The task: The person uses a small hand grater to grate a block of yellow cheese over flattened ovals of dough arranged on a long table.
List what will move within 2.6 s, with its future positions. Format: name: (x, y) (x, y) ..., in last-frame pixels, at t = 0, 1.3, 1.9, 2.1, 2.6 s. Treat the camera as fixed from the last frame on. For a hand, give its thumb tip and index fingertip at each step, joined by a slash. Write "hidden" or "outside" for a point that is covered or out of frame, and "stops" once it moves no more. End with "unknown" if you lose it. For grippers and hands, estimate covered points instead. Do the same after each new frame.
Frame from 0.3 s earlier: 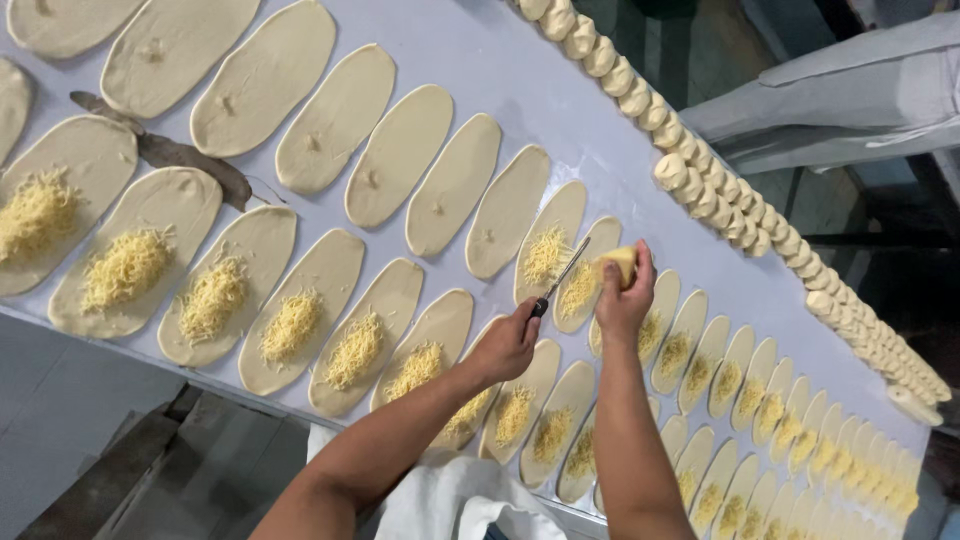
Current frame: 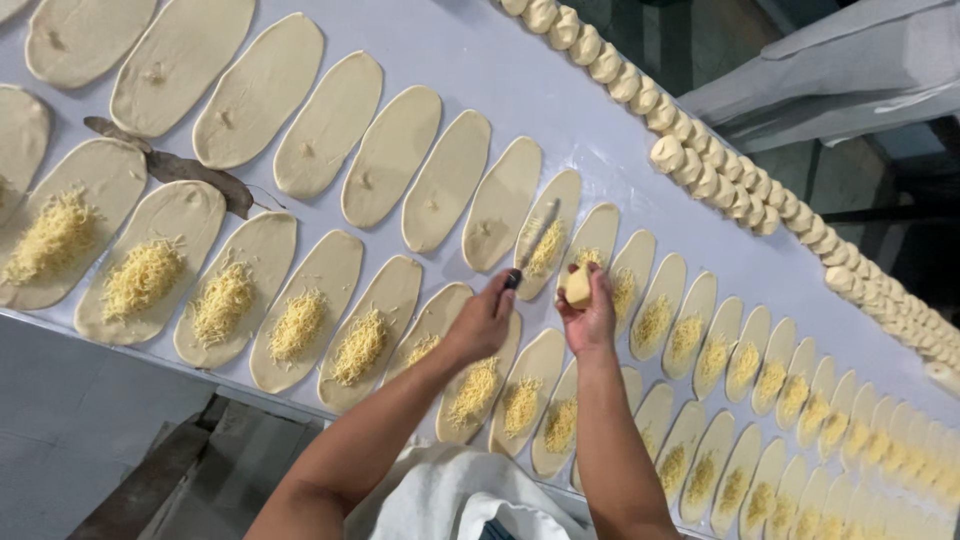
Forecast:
small hand grater with black handle: (530, 245) (509, 244) stops
block of yellow cheese: (578, 285) (543, 218) (529, 251) (555, 216) (538, 229)
left hand: (509, 293)/(508, 275) (490, 288)/(490, 276) stops
right hand: (598, 274)/(591, 266) (526, 235)/(556, 201) (520, 261)/(545, 224) (537, 229)/(564, 199) (524, 241)/(548, 205)

